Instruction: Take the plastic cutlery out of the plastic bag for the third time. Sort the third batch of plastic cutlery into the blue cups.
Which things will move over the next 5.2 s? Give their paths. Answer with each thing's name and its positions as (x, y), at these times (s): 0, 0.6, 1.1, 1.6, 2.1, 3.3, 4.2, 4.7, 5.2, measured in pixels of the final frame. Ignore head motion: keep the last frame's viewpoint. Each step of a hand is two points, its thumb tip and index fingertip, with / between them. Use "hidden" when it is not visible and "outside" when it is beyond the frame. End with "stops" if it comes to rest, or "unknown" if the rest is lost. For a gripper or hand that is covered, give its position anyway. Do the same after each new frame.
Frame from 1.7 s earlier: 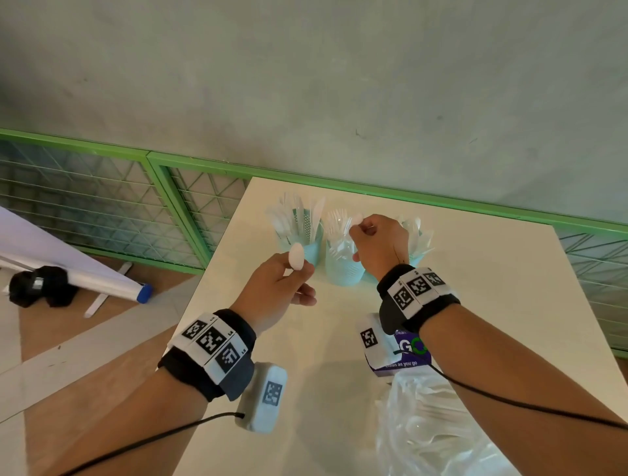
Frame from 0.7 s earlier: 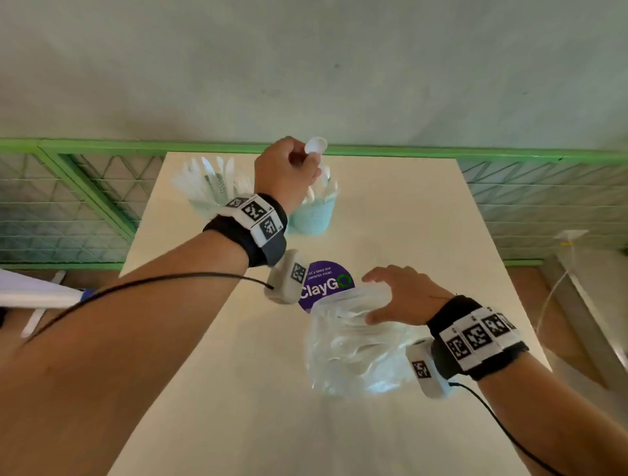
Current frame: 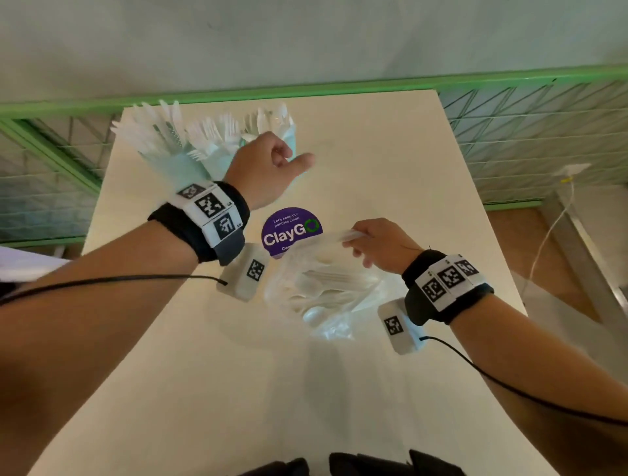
clear plastic bag of cutlery: (324, 285) (316, 295) (310, 298) (295, 292) (294, 285) (289, 291) (230, 288) stops
bunch of white plastic cutlery: hidden hidden hidden hidden (291, 292) (286, 252) (167, 193) (112, 191) (87, 180)
white plastic fork: hidden hidden hidden hidden hidden hidden (208, 186) (157, 237) (180, 149)
left hand: (313, 158)/(288, 157) (286, 306)/(293, 244) (278, 331)/(277, 249) (252, 321)/(256, 245) (247, 311)/(260, 242) (243, 296)/(242, 241) (198, 188)/(208, 207) (145, 187)/(167, 207) (111, 170)/(115, 179)
right hand: (356, 238)/(346, 248) (341, 282)/(323, 268) (335, 314)/(321, 263) (322, 294)/(316, 272) (319, 293)/(325, 273) (303, 269)/(289, 235) (171, 225)/(154, 235) (126, 240)/(88, 230) (160, 133)/(173, 161)

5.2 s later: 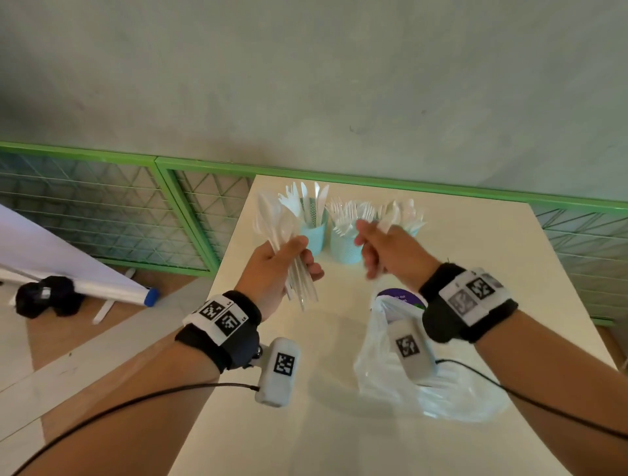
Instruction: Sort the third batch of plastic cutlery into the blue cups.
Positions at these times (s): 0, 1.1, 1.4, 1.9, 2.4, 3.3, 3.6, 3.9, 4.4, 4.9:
bunch of white plastic cutlery: (286, 245) (301, 244) (309, 241) (315, 253) (313, 252) (323, 242) (325, 237) (328, 236) (332, 237) (338, 233)
few white plastic spoons: hidden hidden hidden hidden (352, 245) (404, 205) (416, 169) (406, 200) (404, 212) (406, 212)
left hand: (305, 240)/(308, 248) (319, 239)/(323, 245) (324, 233)/(339, 237) (330, 253)/(342, 251) (332, 249)/(343, 249) (341, 242)/(349, 241) (342, 237)/(350, 235) (345, 237)/(352, 236) (347, 239)/(355, 237) (353, 232)/(361, 232)
right hand: (355, 221)/(357, 243) (355, 226)/(363, 193) (313, 267)/(330, 245) (335, 255)/(332, 252) (349, 250)/(336, 261) (404, 208)/(390, 220) (407, 177)/(403, 188) (400, 209)/(403, 211) (397, 219)/(411, 212) (390, 221)/(413, 196)

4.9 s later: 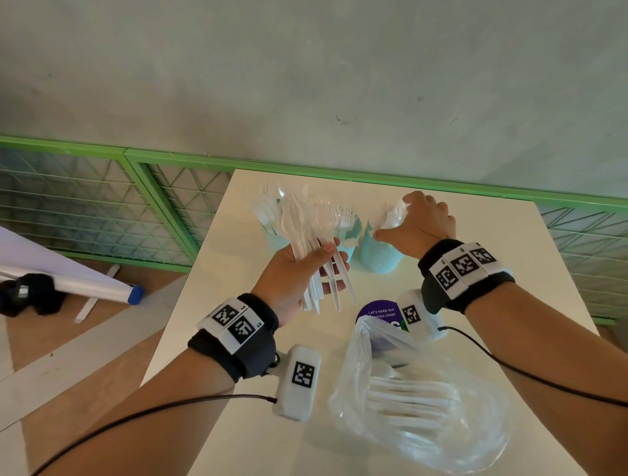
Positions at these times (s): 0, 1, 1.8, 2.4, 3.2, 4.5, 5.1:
white plastic spoon: hidden (346, 257) (413, 185) (420, 165) (394, 212) hidden hidden
left hand: (329, 246)/(339, 246) (327, 258)/(341, 254) (324, 260)/(334, 266) (335, 259)/(342, 263) (333, 253)/(341, 258) (311, 260)/(338, 260) (304, 239)/(330, 235)
right hand: (376, 229)/(404, 199) (330, 241)/(324, 248) (415, 196)/(415, 204) (424, 174)/(402, 171) (393, 219)/(400, 218) (308, 246)/(297, 263) (316, 235)/(317, 264)

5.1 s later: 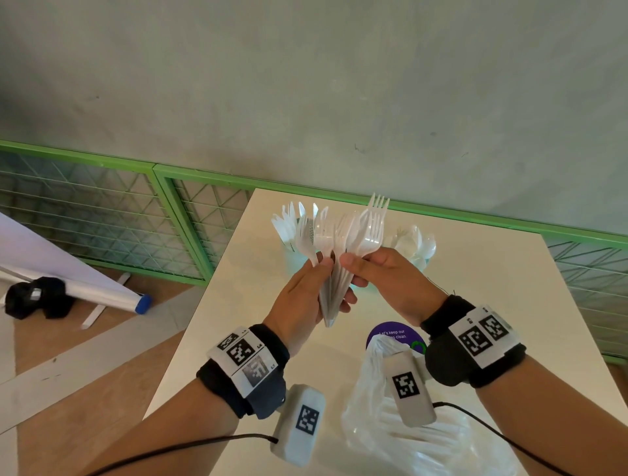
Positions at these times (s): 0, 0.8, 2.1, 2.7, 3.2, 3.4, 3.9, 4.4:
bunch of white plastic cutlery: (339, 257) (344, 252) (328, 267) (327, 259) (305, 250) (302, 247) (291, 250) (247, 249)
white plastic knife: hidden hidden hidden hidden hidden hidden (317, 243) (294, 241)
left hand: (330, 256)/(354, 254) (354, 271)/(353, 286) (345, 281)/(339, 307) (344, 281)/(328, 297) (328, 263)/(325, 260) (327, 266)/(325, 255) (301, 260)/(313, 275) (257, 262)/(267, 266)
right hand: (341, 253)/(342, 280) (338, 249)/(333, 246) (332, 246)/(334, 254) (313, 257)/(320, 255) (306, 250)/(327, 253) (306, 247)/(319, 265) (313, 238)/(322, 255) (294, 226)/(291, 238)

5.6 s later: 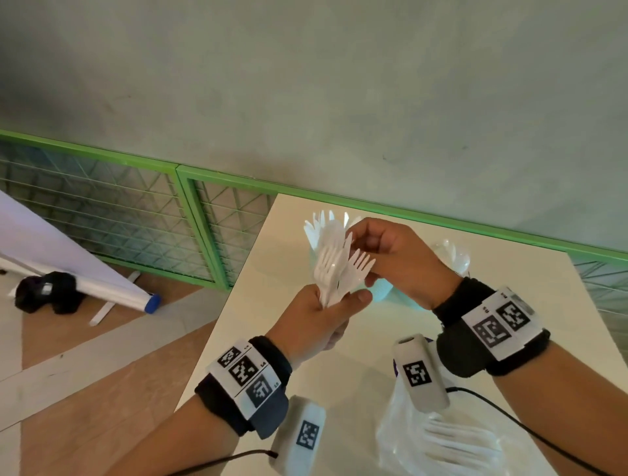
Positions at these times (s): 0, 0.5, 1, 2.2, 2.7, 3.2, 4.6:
bunch of white plastic cutlery: (336, 273) (352, 265) (372, 269) (379, 257) (379, 261) hidden hidden
white plastic spoon: hidden hidden (439, 229) (445, 254) (439, 256) hidden hidden
left hand: (365, 295)/(338, 315) (384, 289)/(383, 301) (385, 279)/(401, 291) (403, 271)/(401, 276) (392, 257)/(405, 276) unknown
right hand: (348, 260)/(345, 245) (360, 258)/(346, 245) (440, 230)/(433, 227) (444, 265)/(445, 260) (442, 266)/(443, 259) unknown

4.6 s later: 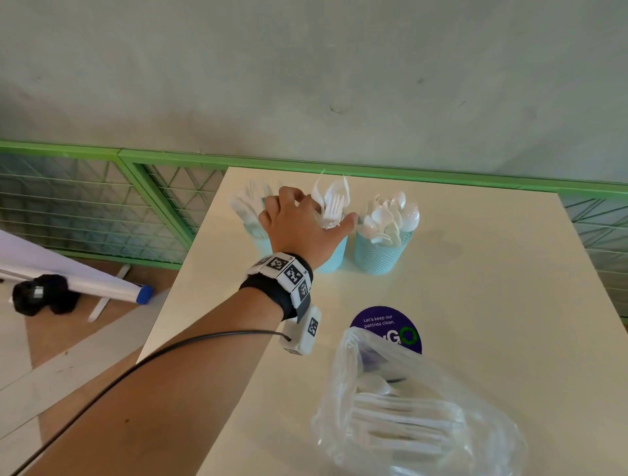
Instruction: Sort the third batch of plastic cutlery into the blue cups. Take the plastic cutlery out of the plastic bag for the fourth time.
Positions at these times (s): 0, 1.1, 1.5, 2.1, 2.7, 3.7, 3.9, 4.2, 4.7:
clear plastic bag of cutlery: (410, 412) (410, 412) (410, 412) (393, 421) (372, 433) (357, 395) (361, 397) (360, 406) (361, 387)

